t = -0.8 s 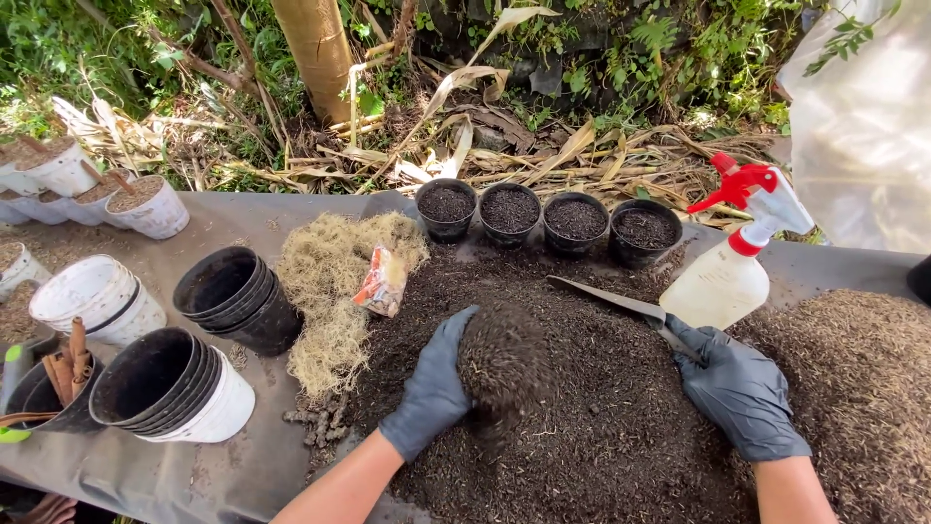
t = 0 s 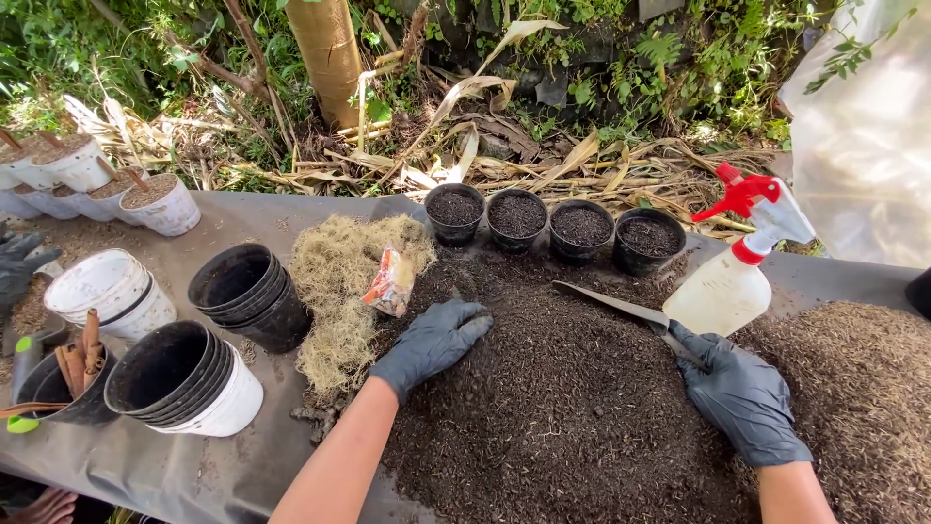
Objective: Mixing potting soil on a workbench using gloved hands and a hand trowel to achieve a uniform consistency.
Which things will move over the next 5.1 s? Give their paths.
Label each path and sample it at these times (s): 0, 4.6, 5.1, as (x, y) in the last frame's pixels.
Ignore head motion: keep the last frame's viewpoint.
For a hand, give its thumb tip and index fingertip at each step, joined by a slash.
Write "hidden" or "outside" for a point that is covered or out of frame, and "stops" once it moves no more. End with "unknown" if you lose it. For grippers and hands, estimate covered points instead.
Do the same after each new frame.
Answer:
hand trowel with green-tipped handle: (662, 326) (616, 384) (616, 384)
left hand: (487, 319)/(487, 306) (478, 315)/(483, 289) (477, 317)/(481, 288)

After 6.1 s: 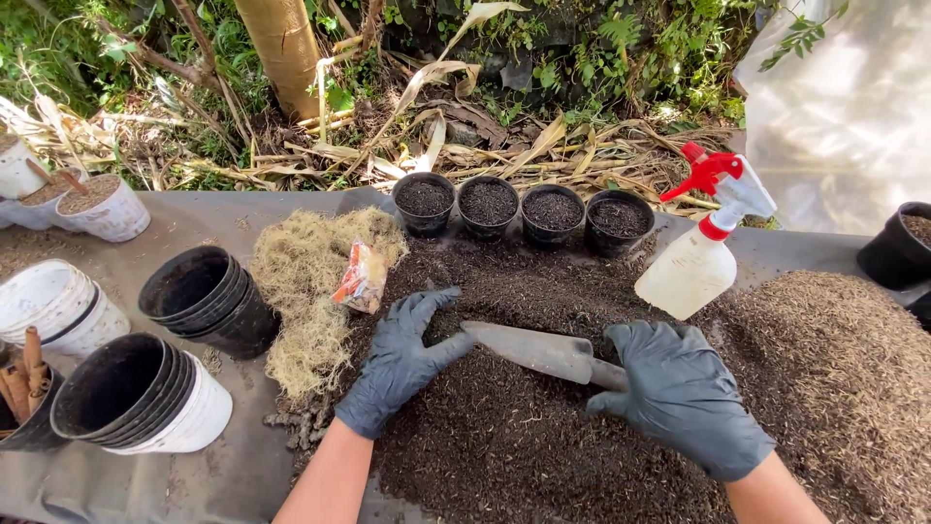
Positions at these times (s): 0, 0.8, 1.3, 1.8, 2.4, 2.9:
hand trowel with green-tipped handle: (594, 370) (643, 302) (626, 283) (614, 304) (627, 333) (695, 396)
left hand: (471, 332)/(462, 288) (467, 299)/(458, 273) (445, 283)/(451, 258) (488, 348)/(483, 302) (438, 317)/(454, 289) (469, 323)/(469, 293)
right hand: (586, 404)/(620, 348) (639, 320)/(648, 307) (623, 285)/(642, 279) (621, 324)/(612, 302) (639, 348)/(638, 314) (698, 416)/(699, 385)

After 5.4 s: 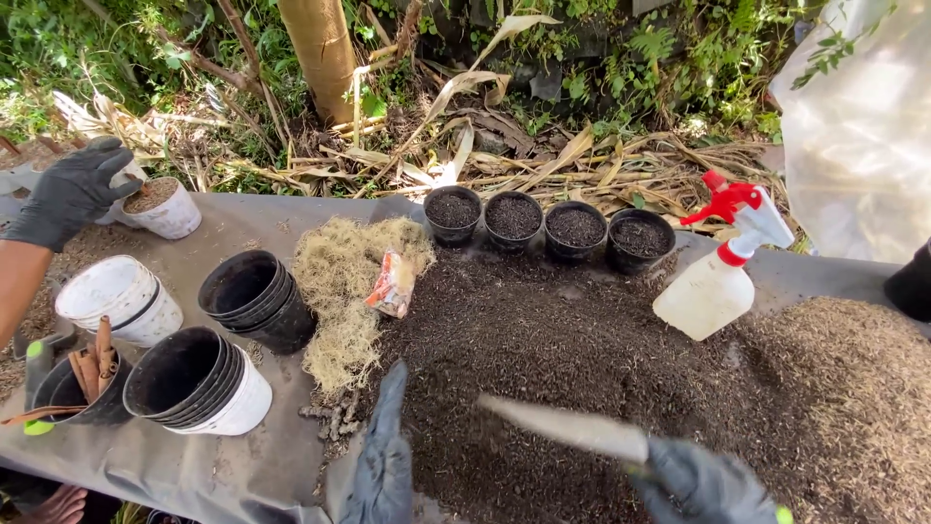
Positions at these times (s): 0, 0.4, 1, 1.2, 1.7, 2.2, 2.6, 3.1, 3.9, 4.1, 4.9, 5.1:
hand trowel with green-tipped handle: (644, 451) (628, 435) (760, 448) (731, 428) (638, 298) (622, 325) (619, 390) (695, 402) (730, 385) (688, 354) (584, 309) (617, 324)
pile of dark potting soil: (545, 390) (542, 394) (548, 398) (548, 396) (553, 409) (556, 410) (555, 413) (555, 411) (553, 409) stops
left hand: (133, 179)/(136, 144) (322, 363)/(316, 356) (463, 363)/(461, 330) (459, 366)/(453, 337) (486, 286)/(477, 264) (506, 317)/(500, 306) (473, 335)/(482, 312) (479, 346)/(481, 341) (468, 331)/(476, 315) (462, 328)/(470, 302) (452, 314)/(457, 289) (432, 313)/(448, 281)
right hand: (632, 474)/(638, 442) (616, 465)/(633, 441) (735, 459)/(756, 450) (705, 445)/(726, 434) (640, 325)/(642, 313) (622, 350)/(622, 330) (635, 405)/(620, 372) (701, 430)/(688, 393) (729, 392)/(731, 387) (699, 372)/(698, 376) (585, 328)/(582, 320) (615, 341)/(611, 319)

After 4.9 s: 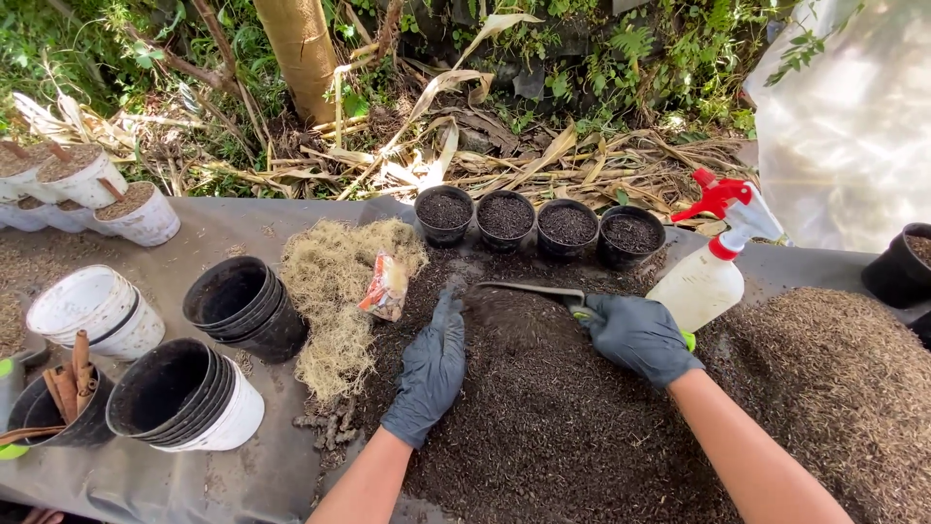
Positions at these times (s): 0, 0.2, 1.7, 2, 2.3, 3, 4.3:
hand trowel with green-tipped handle: (585, 301) (620, 315) (655, 368) (655, 368) (655, 367) (653, 365) (627, 391)
left hand: (458, 310)/(459, 285) (438, 310)/(451, 277) (451, 402)/(455, 393) (433, 384)/(427, 384) (361, 356)/(342, 316) (525, 338)/(507, 286) (462, 307)/(470, 294)
right hand: (587, 320)/(583, 313) (619, 332)/(614, 310) (658, 385)/(649, 356) (657, 384)/(648, 353) (654, 385)/(647, 354) (653, 386)/(647, 353) (628, 408)/(627, 398)

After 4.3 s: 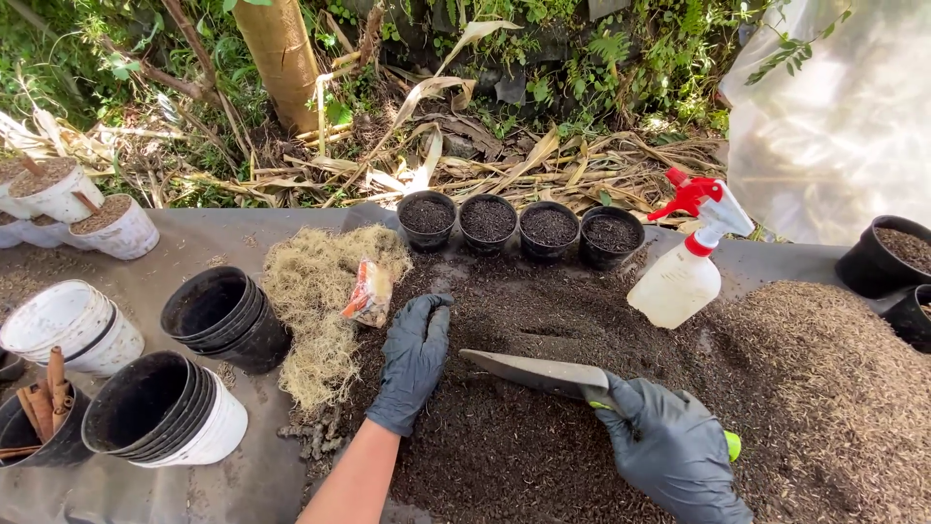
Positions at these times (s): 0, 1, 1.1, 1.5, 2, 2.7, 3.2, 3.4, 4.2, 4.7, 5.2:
hand trowel with green-tipped handle: (605, 387) (670, 405) (672, 412) (643, 416) (707, 348) (649, 310) (630, 324) (654, 332) (660, 342) stops
left hand: (441, 310)/(449, 298) (463, 426)/(419, 354) (475, 454)/(415, 368) (501, 448)/(445, 354) (483, 465)/(404, 374) (482, 339)/(461, 292) (474, 327)/(477, 298) (489, 333)/(495, 313) (328, 336)/(322, 313) (533, 364)/(515, 313) (510, 333)/(508, 297)
right hand: (607, 404)/(605, 395) (660, 428)/(667, 392) (664, 438)/(673, 396) (646, 439)/(652, 403) (710, 359)/(720, 362) (658, 334)/(658, 323) (636, 349)/(624, 325) (664, 351)/(651, 334) (653, 357)/(657, 349) (651, 357)/(665, 348) (649, 354)/(655, 345)

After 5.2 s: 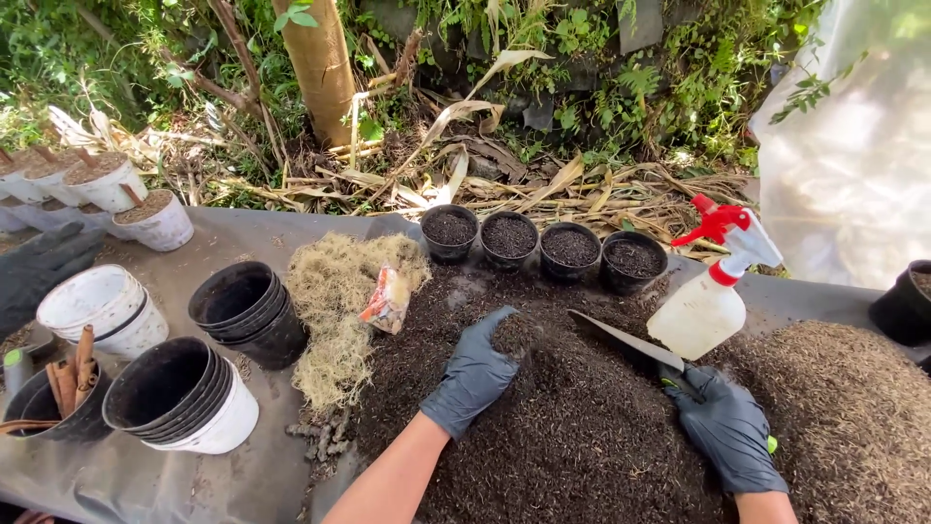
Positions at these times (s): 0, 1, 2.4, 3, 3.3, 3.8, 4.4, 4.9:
hand trowel with green-tipped handle: (679, 370) (674, 366) (626, 376) (721, 420) (652, 477) (598, 451) (607, 495) (639, 316)
left hand: (526, 348)/(526, 312) (531, 374)/(499, 318) (458, 318)/(490, 308) (468, 325)/(491, 314) (451, 310)/(490, 325) (447, 310)/(489, 324) (447, 311)/(486, 320) (441, 302)/(466, 285)
right hand: (668, 383)/(674, 374) (664, 390)/(671, 369) (643, 395)/(619, 346) (740, 445)/(720, 413) (663, 505)/(649, 465) (617, 471)/(588, 425) (638, 514)/(601, 463) (645, 342)/(646, 322)

